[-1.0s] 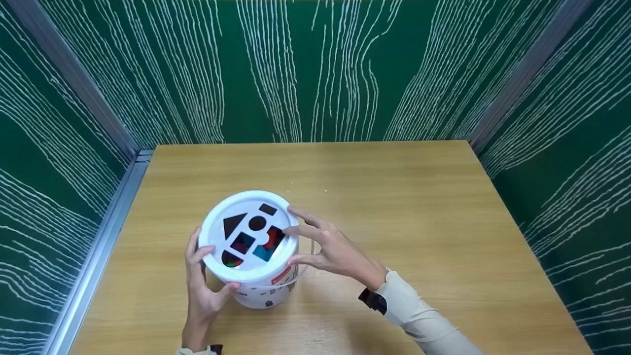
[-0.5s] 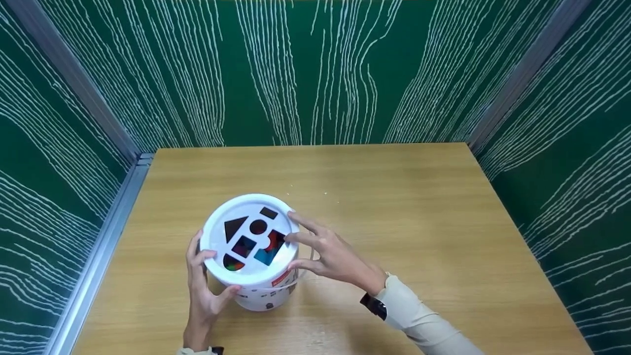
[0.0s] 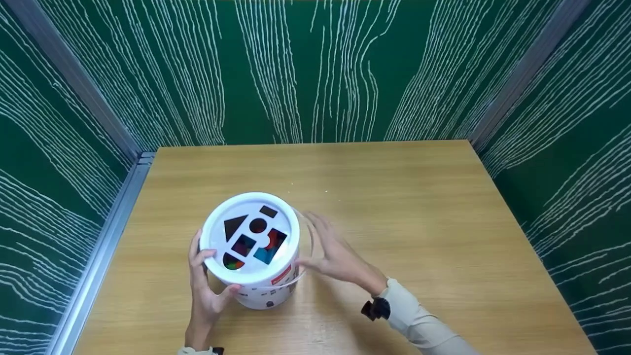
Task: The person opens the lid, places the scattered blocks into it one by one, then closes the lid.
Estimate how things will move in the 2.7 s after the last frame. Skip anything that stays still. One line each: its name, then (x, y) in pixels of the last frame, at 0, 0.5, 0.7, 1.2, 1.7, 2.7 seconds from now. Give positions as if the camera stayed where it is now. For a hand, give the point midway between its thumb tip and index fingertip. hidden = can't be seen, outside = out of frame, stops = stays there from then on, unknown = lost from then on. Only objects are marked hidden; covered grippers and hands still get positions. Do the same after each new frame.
white shape-sorter bucket with lid and handle: (253, 253) (253, 254) (252, 253) (254, 251) (283, 219) hidden
left hand: (241, 261) (242, 264) (247, 265) (252, 263) (279, 232) unknown
right hand: (309, 236) (305, 228) (283, 223) (262, 222) (297, 182) unknown

